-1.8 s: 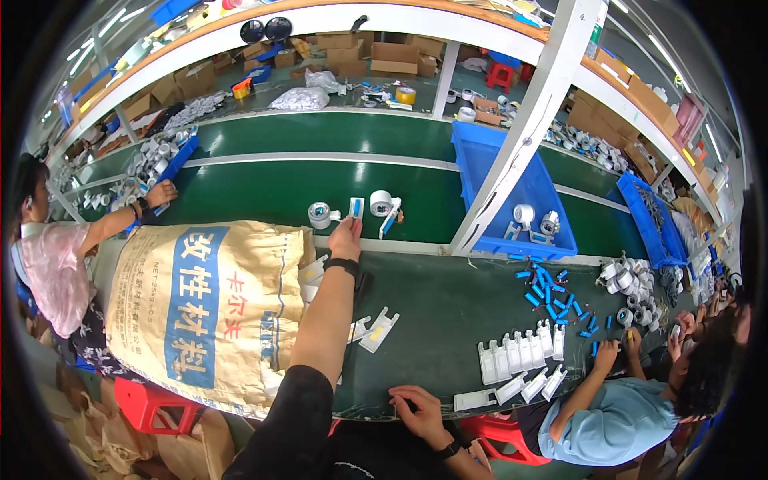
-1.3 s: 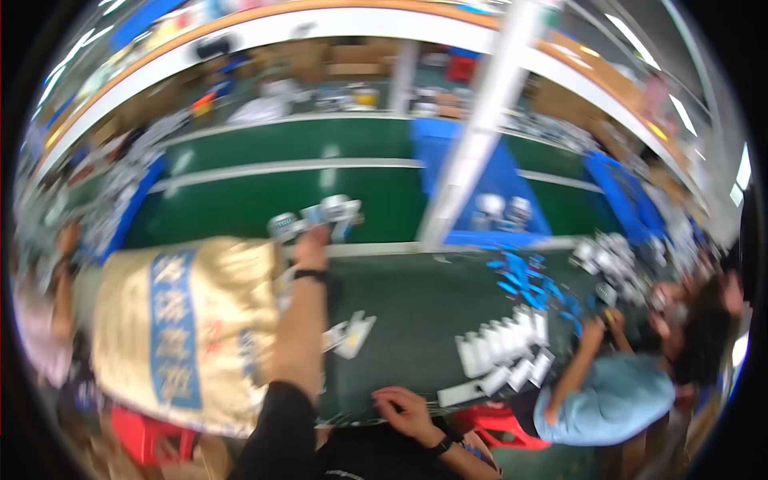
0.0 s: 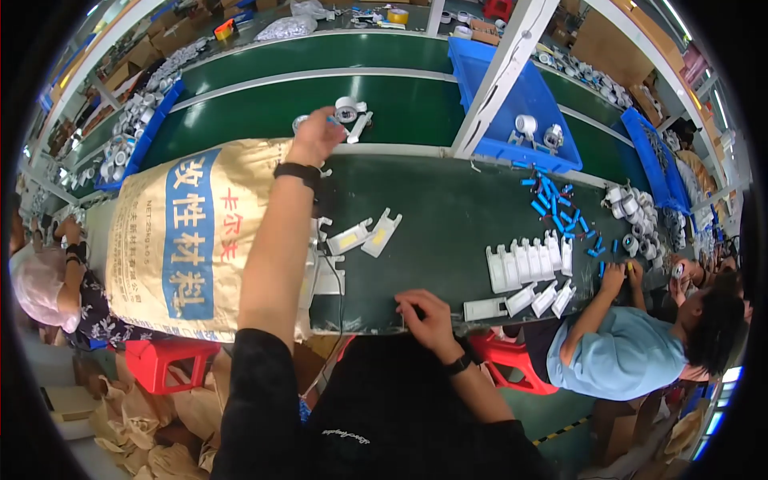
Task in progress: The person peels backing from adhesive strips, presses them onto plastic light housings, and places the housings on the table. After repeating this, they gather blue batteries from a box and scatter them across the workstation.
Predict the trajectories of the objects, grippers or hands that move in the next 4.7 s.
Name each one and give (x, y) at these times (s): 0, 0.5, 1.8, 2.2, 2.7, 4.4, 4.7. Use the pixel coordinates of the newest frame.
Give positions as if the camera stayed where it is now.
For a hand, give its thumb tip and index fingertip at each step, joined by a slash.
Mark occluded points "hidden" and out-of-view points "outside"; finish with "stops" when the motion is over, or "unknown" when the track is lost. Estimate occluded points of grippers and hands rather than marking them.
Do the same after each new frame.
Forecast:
white plastic light housing with blue strip: (331, 121) (301, 122) (301, 122) (301, 122) (301, 122) (301, 122) hidden
left hand: (319, 109)/(324, 111) (328, 329)/(327, 313) (354, 297)/(341, 267) (347, 298)/(339, 263) (350, 303)/(338, 265) (276, 422)/(266, 407) outside
right hand: (402, 304)/(397, 299) (392, 291)/(390, 283) (360, 336)/(356, 319) (417, 395)/(404, 394) (473, 395)/(460, 393) (336, 420)/(337, 414) (381, 433)/(379, 425)

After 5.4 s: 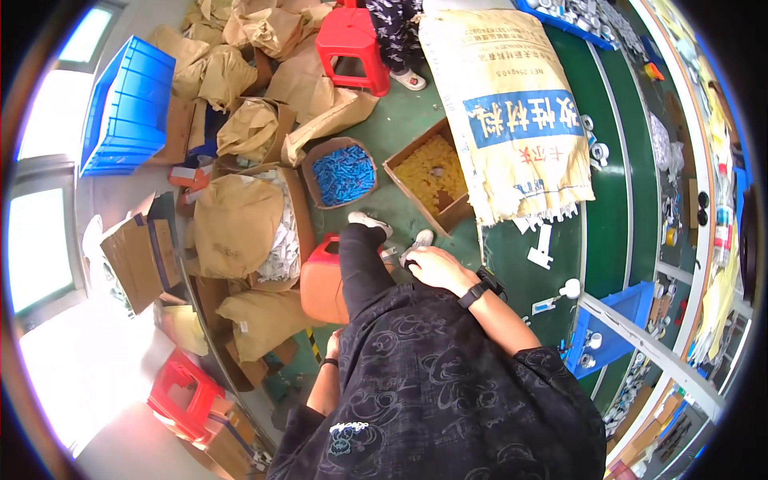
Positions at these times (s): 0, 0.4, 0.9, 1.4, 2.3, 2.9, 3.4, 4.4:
left hand: (345, 331)/(344, 325) (290, 255)/(288, 249) (290, 172)/(292, 171) (337, 168)/(330, 169) (351, 182)/(352, 179) (348, 162)/(337, 164) (350, 161)/(337, 166) (354, 169)/(342, 172)
right hand: (413, 266)/(410, 262) (405, 226)/(406, 225) (357, 160)/(357, 158) (361, 163)/(370, 152) (354, 179)/(359, 166) (358, 160)/(378, 157) (356, 167)/(372, 163) (361, 164)/(375, 173)

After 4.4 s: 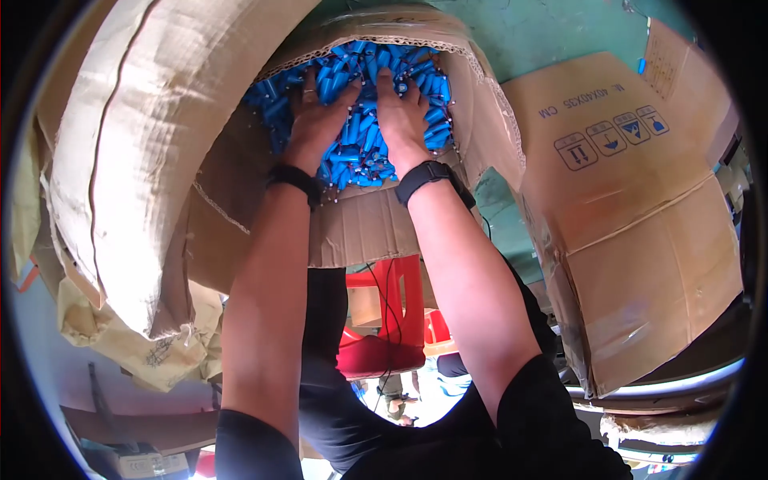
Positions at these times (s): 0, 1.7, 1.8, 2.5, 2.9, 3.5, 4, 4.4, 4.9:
bunch of blue batteries: (364, 108) (353, 141) (357, 144) (356, 444) outside outside hidden hidden outside
left hand: (357, 84)/(306, 72) (351, 148)/(338, 138) (350, 153)/(339, 141) (332, 467)/(308, 394) outside unknown
right hand: (383, 70)/(412, 80) (381, 134)/(390, 122) (378, 141)/(393, 125) (419, 478)/(451, 369) outside/(525, 421) unknown

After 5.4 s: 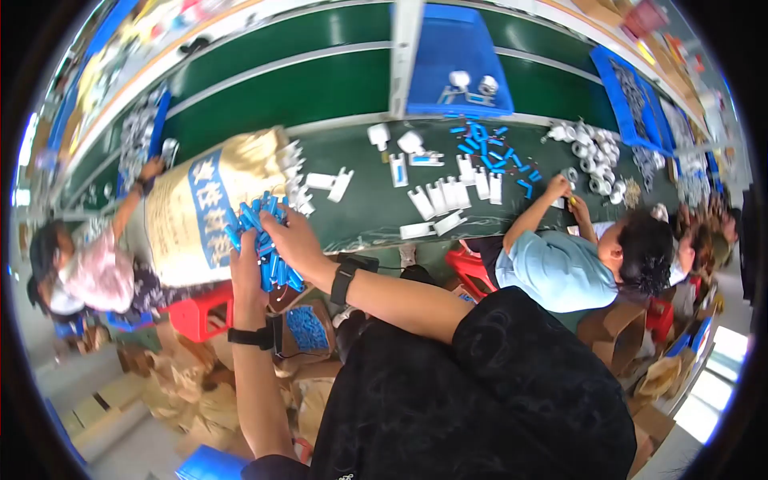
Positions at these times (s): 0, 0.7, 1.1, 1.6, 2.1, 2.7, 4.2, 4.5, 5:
bunch of blue batteries: (262, 238) (498, 118) (527, 134) (521, 140) (503, 142) (498, 138) (478, 146) stops
red plastic stool: (318, 347) (318, 347) (318, 347) (318, 347) (318, 347) (318, 347) (318, 347) (318, 347) (393, 330)
left hand: (251, 231)/(258, 227) (499, 104)/(492, 110) (535, 114)/(524, 121) (526, 128)/(515, 127) (506, 136)/(492, 131) (493, 126)/(487, 119) (268, 334)/(270, 319) (300, 338)/(298, 322) (328, 364)/(321, 350)
right hand: (265, 215)/(274, 209) (512, 107)/(497, 108) (538, 117)/(526, 122) (532, 134)/(522, 132) (512, 141)/(507, 156) (497, 140)/(499, 143) (512, 230)/(507, 220) (463, 356)/(466, 347) (393, 316)/(393, 317)

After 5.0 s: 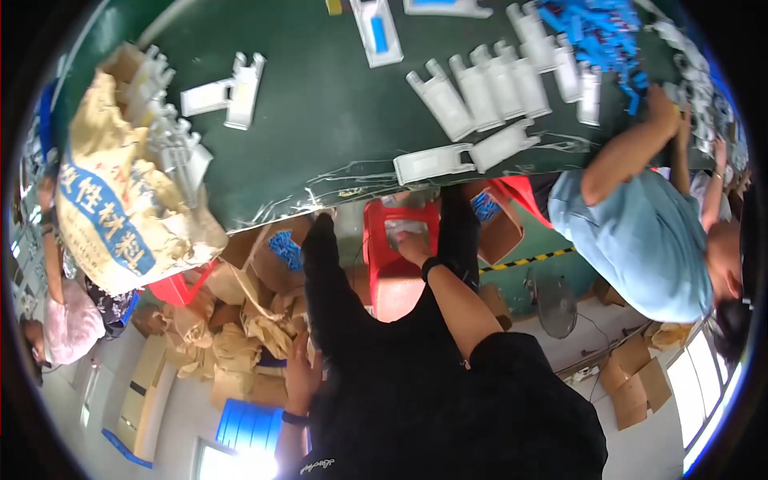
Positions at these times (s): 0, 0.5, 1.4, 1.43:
red plastic stool: (398, 258) (391, 290) (368, 253) (368, 253)
left hand: (318, 352)/(305, 333) (302, 353)/(293, 339) (327, 282)/(309, 266) (327, 281)/(310, 265)
right hand: (397, 241)/(396, 240) (379, 275)/(387, 254) (401, 192)/(399, 188) (402, 191)/(400, 188)

